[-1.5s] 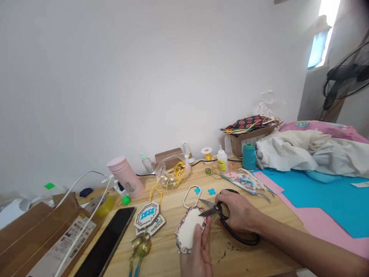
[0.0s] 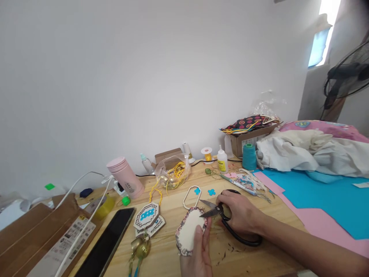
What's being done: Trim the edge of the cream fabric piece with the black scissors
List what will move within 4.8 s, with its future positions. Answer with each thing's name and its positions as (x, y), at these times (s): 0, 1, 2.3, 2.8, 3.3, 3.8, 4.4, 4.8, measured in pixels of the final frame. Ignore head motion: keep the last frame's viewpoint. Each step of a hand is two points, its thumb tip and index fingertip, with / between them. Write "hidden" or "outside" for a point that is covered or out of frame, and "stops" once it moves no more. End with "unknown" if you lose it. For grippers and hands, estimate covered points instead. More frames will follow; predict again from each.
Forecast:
cream fabric piece with patterned edge: (190, 231) (190, 228) (195, 194) (197, 196) (194, 196) stops
left hand: (198, 226)/(188, 215) (199, 223)/(189, 212) (202, 193)/(202, 192) (203, 196)/(201, 196) (201, 195)/(197, 190) (200, 196)/(196, 192) (197, 193)/(192, 187) (199, 194)/(194, 189)
right hand: (223, 218)/(219, 209) (222, 216)/(218, 206) (208, 188)/(209, 197) (210, 192)/(211, 196) (208, 189)/(209, 196) (207, 191)/(208, 198) (211, 178)/(215, 189) (206, 189)/(207, 198)

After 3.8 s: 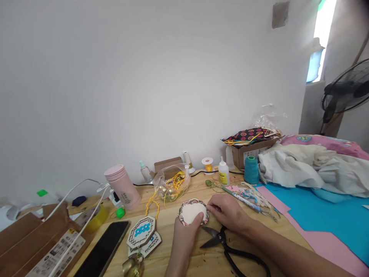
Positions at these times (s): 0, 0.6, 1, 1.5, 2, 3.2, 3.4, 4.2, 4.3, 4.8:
cream fabric piece with patterned edge: (193, 212) (189, 211) (192, 212) (192, 214) (186, 210) (188, 209) (187, 210) (184, 209) (185, 209) (198, 223)
black scissors: (227, 243) (227, 243) (227, 243) (227, 243) (227, 243) (227, 243) (227, 243) (244, 235) (243, 224) (218, 217)
left hand: (201, 211)/(197, 206) (198, 209)/(192, 201) (200, 209)/(194, 203) (199, 213)/(193, 208) (192, 207)/(188, 205) (198, 210)/(190, 210) (198, 210)/(190, 209) (190, 209)/(188, 204) (192, 209)/(190, 204) (206, 221)/(203, 214)
right hand: (208, 206)/(209, 214) (213, 192)/(217, 205) (208, 204)/(208, 214) (215, 197)/(215, 204) (209, 200)/(212, 202) outside (366, 264)/(352, 260) (268, 251)/(236, 215) (263, 242)/(229, 198) (207, 214)/(202, 209)

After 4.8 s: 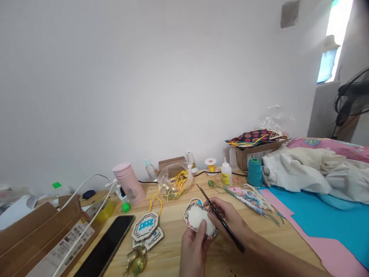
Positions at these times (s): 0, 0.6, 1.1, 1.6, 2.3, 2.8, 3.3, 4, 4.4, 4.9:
cream fabric piece with patterned edge: (199, 221) (195, 227) (184, 222) (188, 223) (188, 223) (187, 223) (188, 224) stops
black scissors: (219, 217) (220, 217) (221, 222) (220, 227) (221, 224) (220, 227) (221, 228) (222, 228) (220, 229) (222, 232)
left hand: (207, 219)/(204, 213) (202, 226)/(192, 217) (192, 223)/(184, 218) (196, 225)/(187, 218) (196, 226)/(188, 219) (194, 225)/(187, 217) (198, 227)/(189, 220) stops
right hand: (208, 213)/(204, 208) (209, 215)/(209, 208) (215, 230)/(213, 214) (217, 229)/(213, 221) (221, 230)/(216, 222) (218, 230)/(215, 222) (220, 229)/(216, 221) (220, 231)/(216, 223) (219, 231)/(216, 223) (219, 233)/(216, 226)

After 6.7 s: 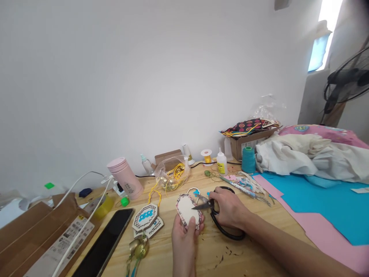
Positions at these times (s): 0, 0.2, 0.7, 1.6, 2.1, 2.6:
left hand: (197, 213)/(189, 207) (198, 213)/(187, 207) (200, 214)/(191, 208) (201, 216)/(193, 211) (202, 217)/(194, 212) (203, 221)/(192, 214)

